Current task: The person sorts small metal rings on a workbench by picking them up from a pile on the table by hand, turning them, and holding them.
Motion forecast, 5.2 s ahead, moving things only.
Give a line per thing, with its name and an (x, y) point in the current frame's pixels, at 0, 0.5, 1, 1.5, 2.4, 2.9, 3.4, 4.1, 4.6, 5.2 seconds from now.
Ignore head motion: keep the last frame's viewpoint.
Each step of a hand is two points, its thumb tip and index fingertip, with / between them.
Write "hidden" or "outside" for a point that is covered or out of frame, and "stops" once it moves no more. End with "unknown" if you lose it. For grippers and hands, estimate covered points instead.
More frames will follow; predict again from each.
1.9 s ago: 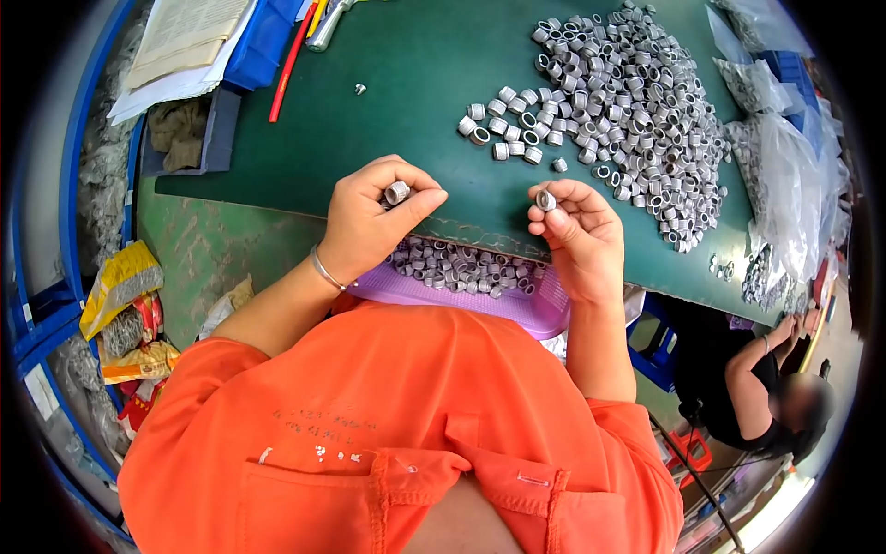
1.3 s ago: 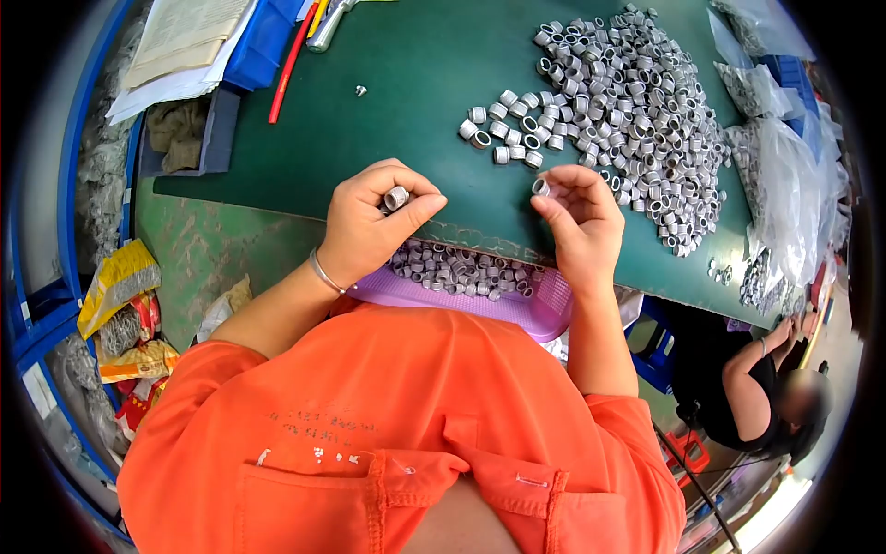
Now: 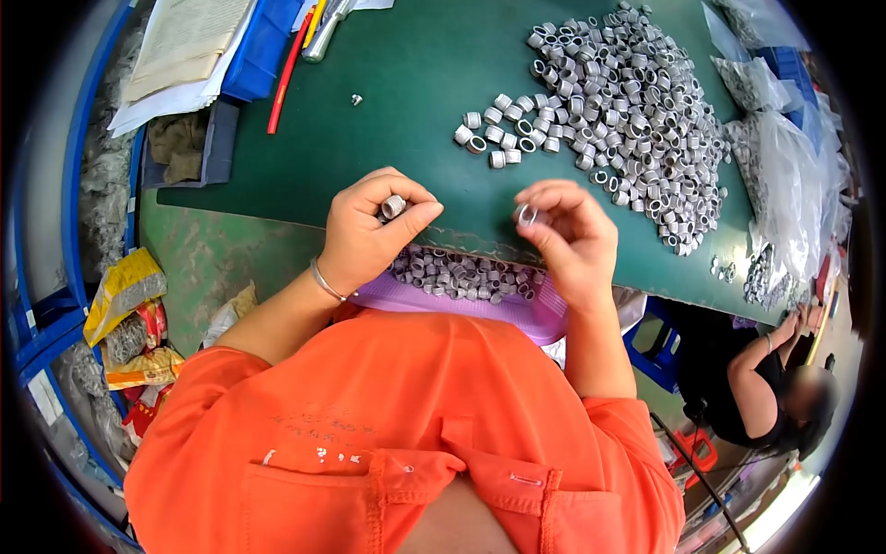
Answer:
bunch of metal rings: (392, 208) (392, 208) (396, 208) (394, 208) hidden hidden (395, 208) (433, 230) (409, 181) (412, 183)
small metal ring: hidden hidden (548, 156) (562, 190) (564, 215) (573, 220) hidden hidden hidden hidden
small metal ring: hidden hidden (540, 197) (540, 197) (540, 197) (540, 197) (540, 197) (533, 223) hidden hidden
small metal ring: hidden hidden (541, 175) (541, 175) (541, 175) (541, 175) (541, 175) (541, 175) (545, 176) (516, 254)
right hand: (525, 226)/(533, 204) (480, 195)/(465, 162) (581, 179)/(572, 153) (562, 199)/(578, 176) (553, 221)/(598, 181) (582, 220)/(574, 200) (538, 236)/(539, 213) (526, 234)/(554, 213) (547, 186)/(553, 163) (533, 252)/(523, 238)

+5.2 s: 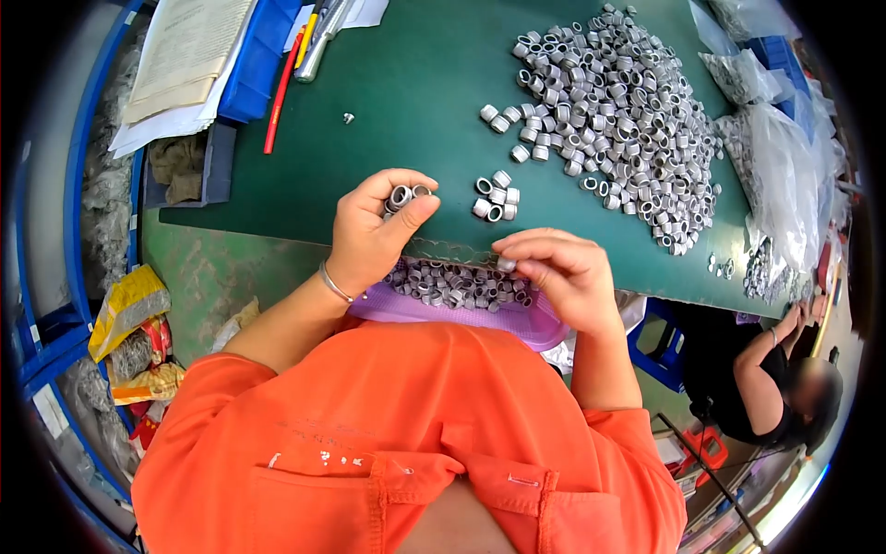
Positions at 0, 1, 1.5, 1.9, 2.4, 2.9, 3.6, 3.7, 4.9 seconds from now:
bunch of metal rings: (403, 198) (407, 203) (408, 206) (459, 257) (459, 256) (459, 259) (396, 226) (396, 225) (388, 216)
small metal ring: (509, 212) (531, 235) (528, 245) (492, 256) (486, 251) (484, 254) (412, 212) (410, 217) hidden
small metal ring: (494, 213) (494, 213) (494, 213) (494, 213) (511, 223) (509, 222) (510, 223) (513, 229) hidden
small metal ring: (480, 208) (480, 208) (480, 208) (480, 208) (480, 208) (480, 208) (480, 208) (480, 208) (503, 225)
right hand: (524, 260)/(513, 248) (538, 243)/(530, 218) (535, 254)/(526, 230) (507, 254)/(505, 231) (508, 237)/(516, 214) (498, 254)/(496, 246) (515, 231)/(517, 214) (519, 235)/(519, 217) (511, 230)/(504, 206)

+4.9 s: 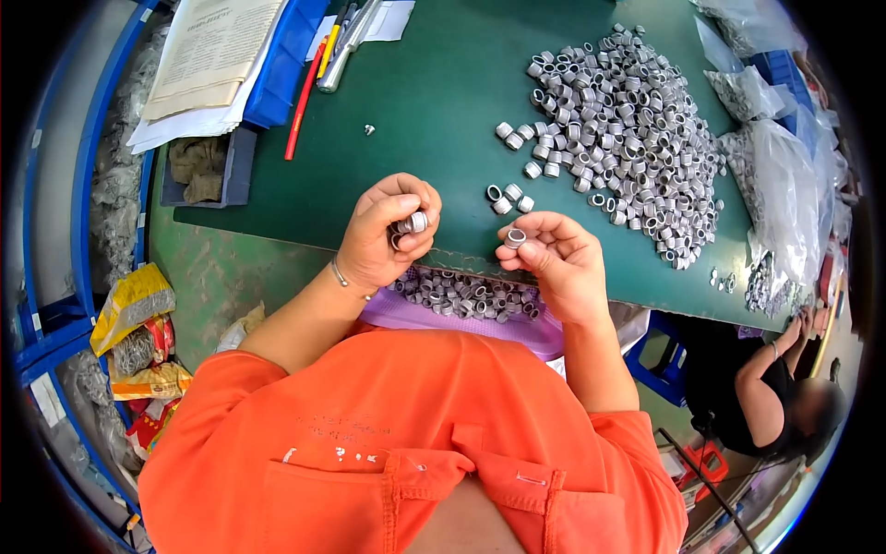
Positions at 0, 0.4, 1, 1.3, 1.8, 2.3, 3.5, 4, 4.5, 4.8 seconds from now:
bunch of metal rings: (408, 226) (409, 226) (409, 227) (444, 245) (454, 238) stops
small metal ring: (525, 204) (525, 204) (536, 235) (483, 241) (477, 237) (480, 243) hidden hidden hidden hidden
small metal ring: (512, 191) (512, 191) (512, 191) (512, 191) (519, 207) (509, 240) hidden hidden hidden hidden
small metal ring: (501, 205) (501, 205) (501, 205) (501, 205) (501, 205) (501, 205) (501, 205) (519, 204) (523, 203) (528, 214)
right hand: (523, 243)/(517, 220) (530, 232)/(527, 216) (532, 246)/(534, 220) (493, 245)/(489, 230) (529, 216)/(523, 196) (520, 239)/(511, 228) (514, 222)/(520, 210) (520, 211)/(527, 189) (526, 210)/(525, 191) (530, 219)/(528, 201)

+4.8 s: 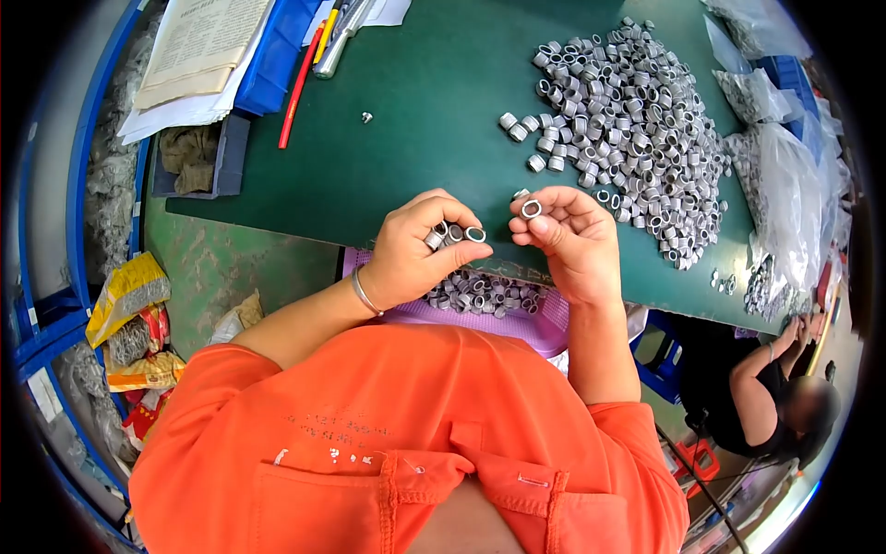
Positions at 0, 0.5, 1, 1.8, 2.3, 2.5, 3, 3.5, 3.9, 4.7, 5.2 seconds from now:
bunch of metal rings: (451, 234) (445, 225) (434, 211) (433, 211) (433, 210) (433, 210) (433, 210) (430, 219) stops
small metal ring: (532, 209) (521, 229) (521, 229) (521, 229) (521, 229) (521, 229) (521, 229) (521, 229) (521, 229) (521, 234) (542, 254)
small metal ring: hidden (536, 207) (548, 225) (541, 224) (537, 223) (537, 223) (537, 223) (537, 223) (548, 238) hidden hidden
small metal ring: hidden hidden hidden hidden (540, 187) (541, 209) (560, 221) (510, 287) hidden hidden hidden
left hand: (484, 251)/(470, 230) (474, 238)/(463, 221) (463, 221)/(453, 206) (469, 222)/(451, 204) (468, 221)/(450, 203) (470, 224)/(452, 206) (460, 222)/(452, 206) (467, 229)/(452, 211) (465, 235)/(449, 216) stops
right hand: (534, 215)/(533, 196) (542, 221)/(545, 200) (545, 237)/(551, 211) (521, 204)/(526, 185) (543, 195)/(546, 178) (541, 216)/(541, 197) (565, 226)/(561, 203) (542, 271)/(536, 257) (545, 247)/(545, 222) (528, 247)/(534, 234) (548, 258)/(544, 244)

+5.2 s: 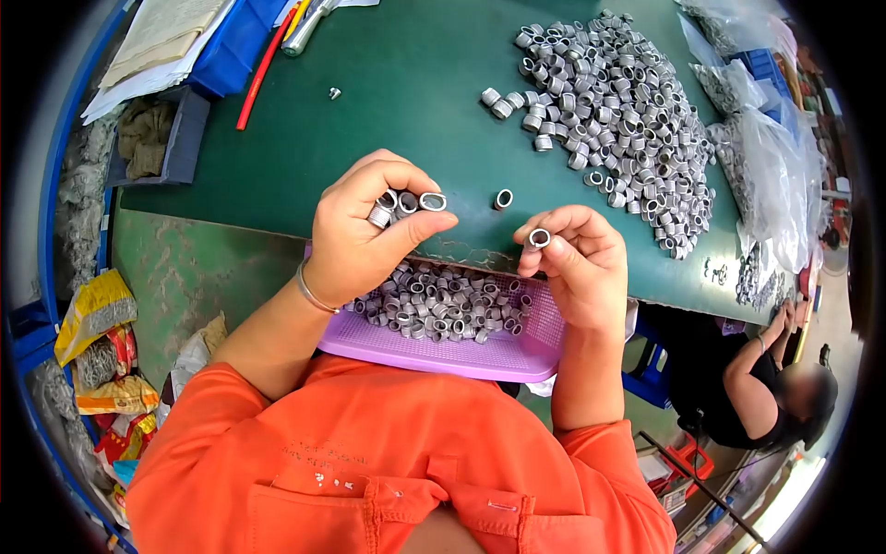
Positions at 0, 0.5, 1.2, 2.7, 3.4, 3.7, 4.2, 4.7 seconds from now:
small metal ring: hidden hidden hidden hidden (578, 183) (600, 186) (605, 202) hidden
small metal ring: hidden hidden hidden (571, 224) (571, 224) (574, 230) (578, 238) (581, 245)
right hand: (546, 240)/(541, 224) (512, 217)/(513, 190) (514, 140)/(495, 102) (579, 171)/(578, 155) (583, 195)/(579, 171) (619, 176)/(587, 161) (626, 191)/(593, 183) (578, 247)/(588, 232)

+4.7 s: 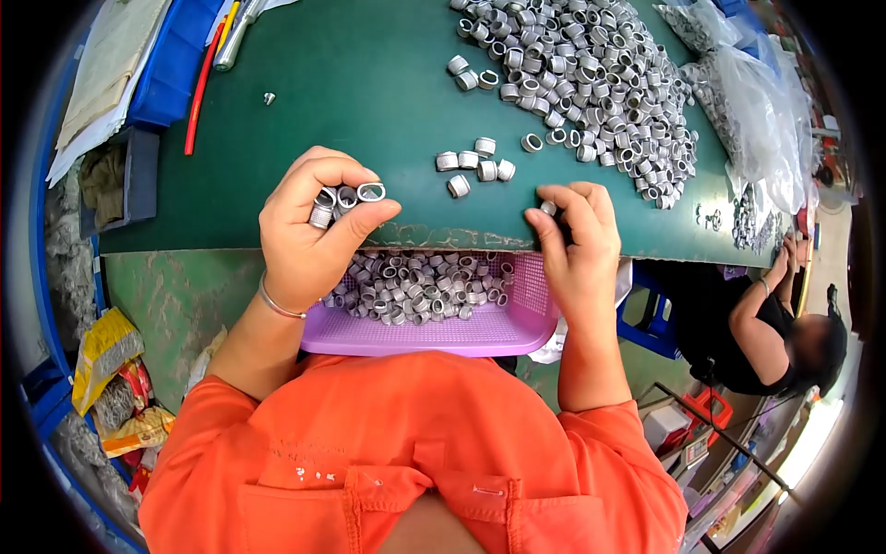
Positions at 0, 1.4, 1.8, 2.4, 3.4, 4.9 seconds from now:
bunch of metal rings: (343, 199) (343, 198) (344, 199) (344, 200) (344, 199) (255, 168)
small metal ring: (532, 143) (537, 184) (536, 198) hidden hidden hidden
right hand: (548, 210)/(556, 193) (527, 193)/(577, 161) (528, 212)/(578, 173) (511, 185)/(515, 154) (496, 188)/(499, 165) (448, 238)/(433, 223)

